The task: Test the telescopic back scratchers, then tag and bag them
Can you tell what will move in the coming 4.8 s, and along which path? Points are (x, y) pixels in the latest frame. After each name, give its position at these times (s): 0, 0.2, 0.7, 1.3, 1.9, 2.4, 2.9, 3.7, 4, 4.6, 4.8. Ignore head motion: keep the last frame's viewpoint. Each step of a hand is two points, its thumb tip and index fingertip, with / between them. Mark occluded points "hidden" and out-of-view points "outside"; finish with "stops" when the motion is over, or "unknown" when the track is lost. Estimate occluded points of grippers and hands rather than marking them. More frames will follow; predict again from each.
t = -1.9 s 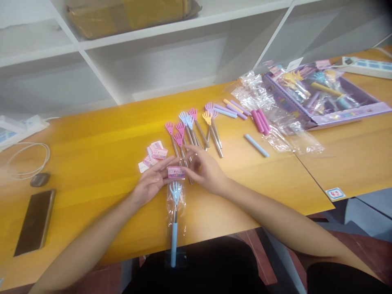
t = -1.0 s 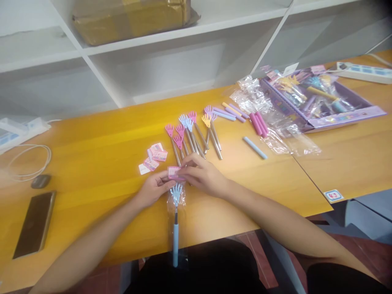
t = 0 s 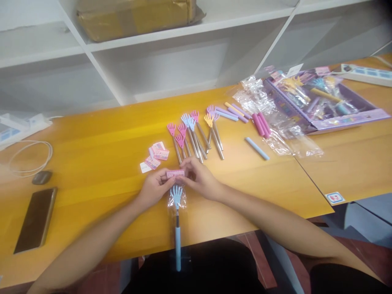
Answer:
bagged blue back scratcher with pink tag: (178, 220) (179, 220) (180, 219) (181, 219) (179, 215) (218, 187) (312, 91) hidden hidden hidden hidden
left hand: (178, 178)/(176, 179) (178, 178)/(176, 179) (176, 177)/(176, 178) (173, 176)/(175, 179) (169, 173)/(172, 172) (167, 174)/(179, 174) (169, 173)/(180, 176) (171, 181)/(175, 182) stops
right hand: (178, 178)/(181, 168) (179, 178)/(180, 167) (182, 177)/(180, 166) (184, 178)/(179, 164) (177, 219)/(189, 208) (223, 182)/(225, 183) (387, 45)/(383, 49) (212, 138)/(219, 139) (195, 150)/(203, 148) (196, 150)/(203, 153) (199, 150)/(205, 155)

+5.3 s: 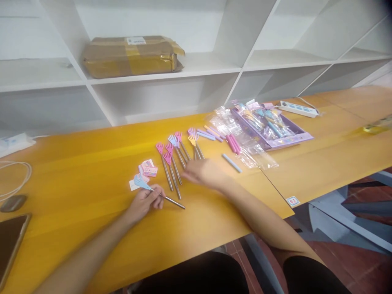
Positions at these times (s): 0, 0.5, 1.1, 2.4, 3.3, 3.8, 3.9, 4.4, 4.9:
blue telescopic back scratcher: (159, 194) (155, 188) (148, 189) (157, 185) (188, 174) (173, 174) (174, 174) (169, 180) (167, 182)
light blue handle grip: (232, 163) (222, 161) (179, 218) (182, 220) (160, 192) (147, 183) (148, 184) (147, 186) (147, 188)
left hand: (160, 189)/(163, 199) (149, 180)/(155, 189) (139, 173)/(144, 185) (156, 196)/(168, 193) (163, 195)/(167, 190) (153, 184)/(151, 183) (152, 185)/(151, 184) (147, 185)/(145, 184) (144, 188)/(146, 185)
right hand: (183, 175)/(187, 176) (216, 158)/(221, 161) (172, 215)/(165, 208) (173, 211)/(176, 213) (218, 149)/(204, 153) (200, 157)/(198, 164) (199, 157)/(197, 164) (192, 167)/(193, 173) (188, 181)/(187, 177)

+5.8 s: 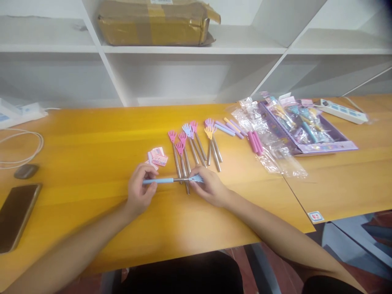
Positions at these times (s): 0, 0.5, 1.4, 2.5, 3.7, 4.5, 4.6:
blue telescopic back scratcher: (176, 180) (176, 182) (178, 160) (166, 131) (182, 65) (173, 68) (173, 70)
light blue handle grip: (158, 180) (159, 182) (156, 160) (109, 136) outside outside outside
left hand: (156, 180)/(157, 176) (157, 183)/(159, 178) (158, 166)/(157, 155) (159, 136)/(171, 130) outside outside outside
right hand: (191, 182)/(190, 179) (188, 184)/(189, 182) (197, 161)/(194, 160) (198, 125)/(189, 133) (334, 64)/(338, 66) (348, 63)/(331, 59) (349, 64)/(333, 58)

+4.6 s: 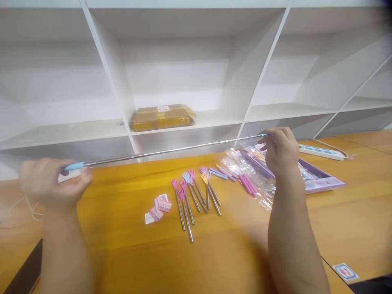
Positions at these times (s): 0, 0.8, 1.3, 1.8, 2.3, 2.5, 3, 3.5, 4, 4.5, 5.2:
blue telescopic back scratcher: (171, 150) (169, 172) (168, 171) (166, 174) (165, 175) (165, 175) (165, 173) (162, 156) (172, 151) (172, 151) (175, 152)
light blue handle grip: (69, 167) (151, 175) (148, 172) (144, 175) (140, 175) (139, 175) (135, 171) (99, 161) (86, 161) (86, 161) (90, 162)
left hand: (83, 167)/(77, 168) (164, 173)/(168, 170) (164, 174)/(167, 170) (168, 177)/(173, 172) (170, 178)/(173, 175) (169, 178)/(172, 176) (165, 175)/(167, 171) (123, 158)/(127, 158) (115, 157)/(117, 157) (117, 158)/(119, 157) (122, 159)/(125, 158)
right hand: (268, 138)/(259, 135) (191, 169)/(178, 169) (183, 172)/(181, 173) (180, 175)/(178, 177) (177, 178)/(179, 180) (176, 178)/(178, 180) (180, 174)/(181, 177) (214, 151)/(208, 154) (243, 144)/(238, 144) (244, 144)/(239, 144) (251, 146)/(242, 144)

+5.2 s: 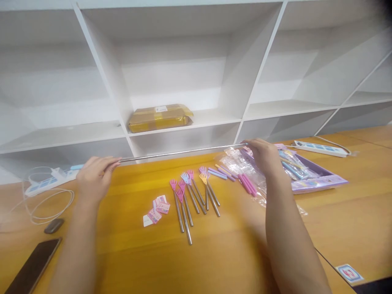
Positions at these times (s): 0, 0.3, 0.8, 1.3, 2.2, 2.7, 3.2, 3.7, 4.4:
blue telescopic back scratcher: (171, 154) (168, 155) (164, 176) (165, 181) (162, 178) (148, 169) (162, 153) (169, 151) (179, 150)
light blue handle grip: (85, 166) (74, 168) (130, 182) (141, 183) (133, 176) (92, 170) (61, 168) (75, 167) (96, 161)
left hand: (117, 162)/(121, 161) (110, 164)/(116, 161) (159, 178)/(166, 174) (169, 183)/(173, 179) (164, 180)/(167, 179) (133, 172)/(136, 171) (101, 161)/(102, 161) (98, 161)/(96, 161) (97, 161)/(94, 160)
right hand: (249, 145)/(240, 143) (245, 146)/(237, 145) (187, 172)/(180, 173) (180, 179)/(181, 184) (172, 183)/(180, 186) (189, 168)/(187, 171) (241, 143)/(234, 142) (252, 141)/(245, 140) (265, 140)/(259, 139)

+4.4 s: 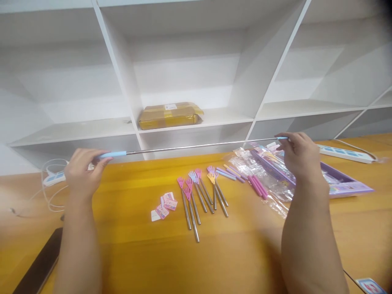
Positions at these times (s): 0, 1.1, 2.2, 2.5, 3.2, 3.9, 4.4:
blue telescopic back scratcher: (190, 147) (180, 171) (175, 219) (182, 233) (181, 234) (182, 233) (184, 229)
light blue handle grip: (110, 154) (166, 173) (174, 240) (180, 257) (178, 259) (179, 260) (174, 255)
clear plastic bag: hidden hidden (283, 190) (289, 203) (254, 175) (196, 213) (192, 217)
left hand: (112, 155)/(108, 153) (169, 175)/(167, 175) (181, 211)/(180, 216) (189, 220)/(185, 228) (190, 222)/(192, 225) (189, 232)/(198, 216) (190, 225)/(198, 225)
right hand: (282, 140)/(274, 139) (193, 171)/(190, 172) (251, 174)/(248, 173) (269, 182)/(281, 180) (251, 169)/(241, 160) (204, 205)/(193, 187) (186, 261)/(176, 225)

